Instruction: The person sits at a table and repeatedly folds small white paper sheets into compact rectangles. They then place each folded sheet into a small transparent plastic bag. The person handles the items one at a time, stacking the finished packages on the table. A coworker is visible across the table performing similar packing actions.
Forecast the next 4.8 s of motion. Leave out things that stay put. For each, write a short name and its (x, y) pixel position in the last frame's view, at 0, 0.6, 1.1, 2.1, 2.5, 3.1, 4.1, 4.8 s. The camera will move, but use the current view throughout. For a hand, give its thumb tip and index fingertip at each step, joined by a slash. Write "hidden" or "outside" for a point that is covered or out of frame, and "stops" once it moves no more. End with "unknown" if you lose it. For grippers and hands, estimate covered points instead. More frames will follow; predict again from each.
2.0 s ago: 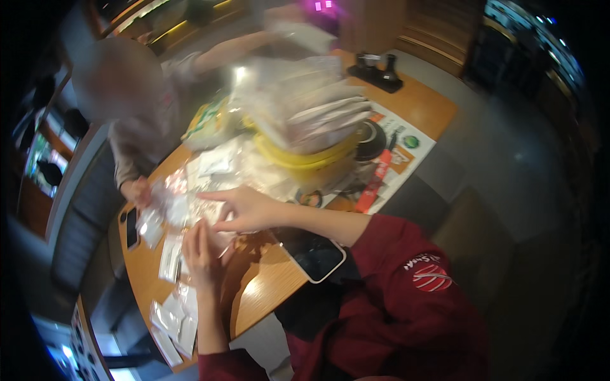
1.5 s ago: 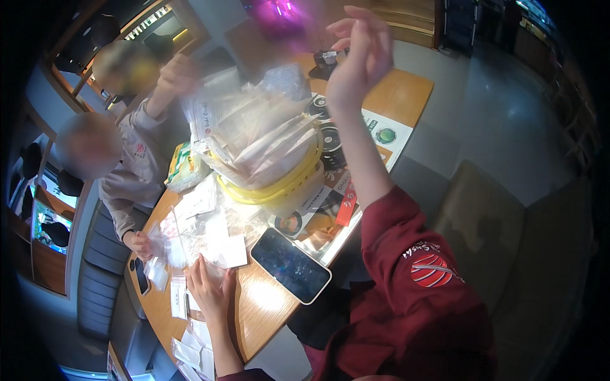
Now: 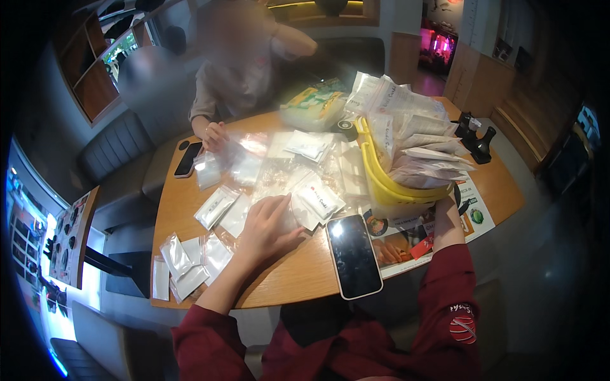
clear zip bag with folded napkin: (287, 217) (280, 216) (277, 208) (257, 203) (269, 206) (274, 213) (285, 222) (288, 221)
slim white toothpick packet with logo: hidden hidden (497, 121) (289, 197) (290, 188) (289, 197) (285, 212) hidden
left hand: (299, 230)/(288, 196) (294, 225)/(282, 192) (289, 220)/(275, 189) (272, 203)/(251, 174) (288, 216)/(269, 181) (293, 220)/(274, 184) (297, 226)/(283, 191) (298, 230)/(287, 192)
right hand: (424, 151)/(428, 141) (427, 146)/(432, 138) (510, 136)/(506, 133) (301, 187)/(302, 184) (303, 179)/(303, 176) (300, 187)/(299, 185) (289, 212)/(287, 208) (288, 210)/(288, 209)

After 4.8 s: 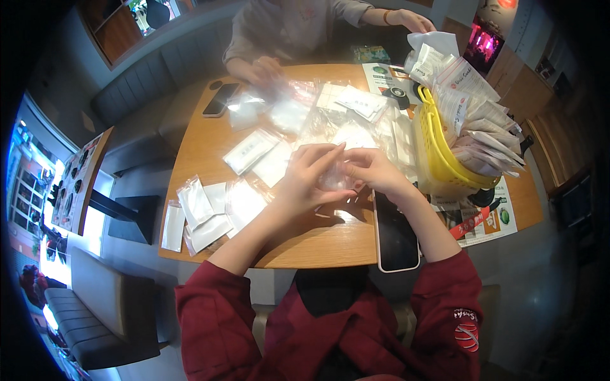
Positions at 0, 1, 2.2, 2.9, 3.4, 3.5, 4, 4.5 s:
clear zip bag with folded napkin: (335, 177) (345, 174) (350, 174) (354, 188) (346, 185) (345, 176) (350, 188) (371, 159)
slim white toothpick packet with logo: hidden (345, 171) (350, 171) (357, 184) (350, 181) (351, 174) (356, 184) hidden
left hand: (345, 188)/(344, 145) (332, 157)/(334, 152) (330, 152)/(333, 155) (349, 159)/(346, 162) (350, 157)/(343, 157) (353, 155)/(344, 155) (356, 156)/(348, 158) (289, 119)/(283, 108)
right hand: (338, 165)/(335, 164) (350, 145)/(346, 148) (355, 148)/(352, 149) (370, 140)/(364, 136) (373, 139)/(369, 139) (375, 138)/(371, 138) (372, 139)/(371, 137) (393, 123)/(389, 120)

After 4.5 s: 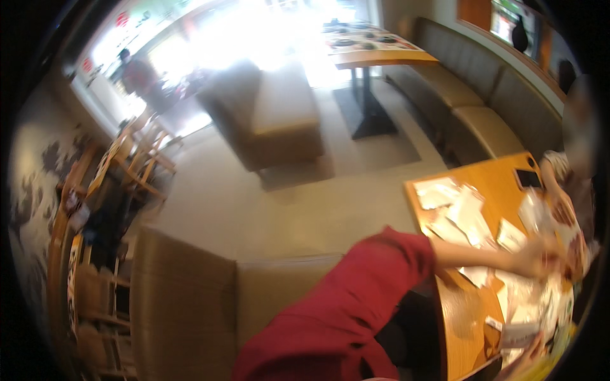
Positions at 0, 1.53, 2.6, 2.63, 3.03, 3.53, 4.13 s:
clear zip bag with folded napkin: (518, 334) (507, 342) (531, 269) (528, 263) (502, 274) (493, 216) (493, 216)
slim white toothpick packet with logo: hidden (513, 342) (538, 272) (536, 265) (522, 246) (503, 225) (503, 225)
left hand: (552, 271)/(558, 263) (525, 326)/(517, 324) (541, 246)/(537, 244) (539, 242)/(534, 240) (515, 269)/(512, 263) (515, 260)/(524, 246) (499, 272)/(516, 257)
right hand: (540, 337)/(541, 332) (529, 328)/(525, 324) (549, 331)/(542, 318) (548, 331)/(542, 319) (540, 325)/(535, 317) stops

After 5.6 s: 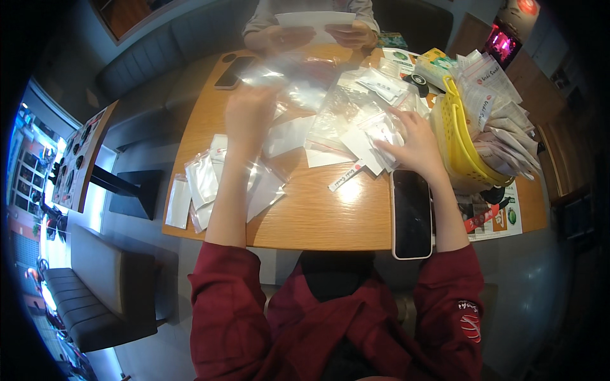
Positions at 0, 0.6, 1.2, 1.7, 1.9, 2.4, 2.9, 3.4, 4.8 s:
clear zip bag with napkin and toothpick: (273, 110) (272, 101) (253, 118) stops
clear zip bag with napkin and toothpick: (384, 138) (391, 124) (386, 135) (381, 137) (389, 136) stops
small folded white napkin: (289, 136) (289, 136) (288, 139) (316, 134) (325, 123) (342, 118) (343, 107) (345, 111) (328, 87)
green and yellow napkin pack: (436, 69) (436, 69) (436, 69) (436, 69) (436, 69) (436, 69) (448, 69) (448, 69) (395, 61)
left hand: (275, 101)/(280, 84) (280, 102)/(279, 85) (285, 170)/(277, 156) (308, 114)/(310, 108) (303, 103)/(300, 101) (314, 117)/(315, 127) (333, 116)/(336, 126) (334, 117)/(334, 129) (328, 106)/(327, 108)
right hand: (384, 136)/(391, 110) (398, 117)/(416, 88) (380, 133)/(379, 121) (376, 132)/(375, 122) (385, 128)/(383, 117) (400, 81)/(402, 75) (417, 66)/(416, 63) (430, 69)/(436, 71) (412, 87)/(400, 54)

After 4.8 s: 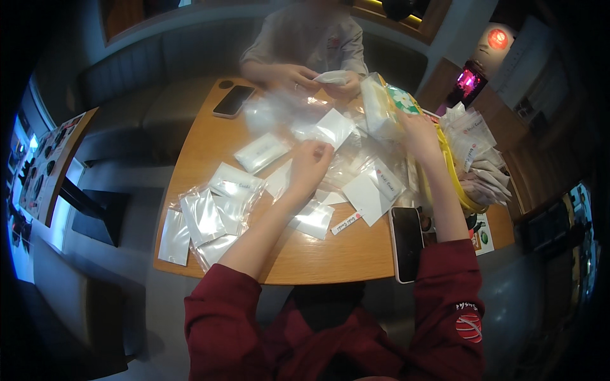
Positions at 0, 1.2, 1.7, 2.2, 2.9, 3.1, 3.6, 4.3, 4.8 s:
small folded white napkin: (332, 130) (335, 134) (336, 136) (340, 173) hidden hidden hidden hidden hidden
white embossed paper napkin: hidden hidden hidden (414, 107) (350, 174) (347, 204) (361, 169) (364, 180) (362, 179)
left hand: (332, 147)/(327, 148) (333, 152)/(328, 152) (336, 154)/(330, 153) (328, 147)/(320, 157) (266, 145)/(331, 151) (307, 154)/(321, 166) (330, 152)/(330, 153) (335, 154)/(346, 159) (329, 139)/(342, 152)
right hand: (402, 133)/(396, 103) (399, 129)/(398, 126) (409, 117)/(408, 117) (449, 86)/(443, 85) (379, 146)/(369, 144) (374, 160)/(364, 158) (386, 172)/(377, 155) (393, 182)/(395, 186) (404, 188)/(401, 192)

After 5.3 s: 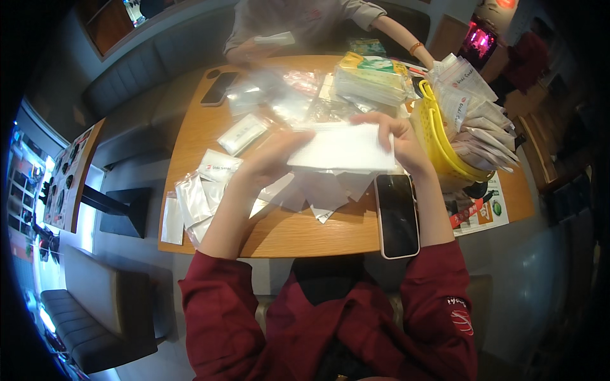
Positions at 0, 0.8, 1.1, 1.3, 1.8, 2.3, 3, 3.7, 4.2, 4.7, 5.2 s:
white embossed paper napkin: (342, 148) (349, 169) (349, 152) (349, 150) (353, 156) (348, 170) (344, 172) (343, 174) (344, 166) (351, 167) (355, 150)
left hand: (311, 135)/(314, 138) (338, 169)/(342, 161) (340, 151)/(344, 149) (340, 148)/(344, 145) (340, 146)/(342, 138) (315, 129)/(326, 133) (317, 135)/(325, 142) (320, 130)/(331, 142) (325, 140)/(331, 146) (341, 156)/(346, 160) (347, 165)/(350, 164)
right hand: (379, 139)/(379, 142) (362, 121)/(357, 115) (378, 107)/(368, 103) (362, 119)/(357, 109) (356, 130)/(348, 125) (358, 125)/(346, 137) (355, 131)/(347, 145) (356, 130)/(348, 140) (357, 130)/(351, 139) (367, 121)/(357, 130) (375, 114)/(364, 117)

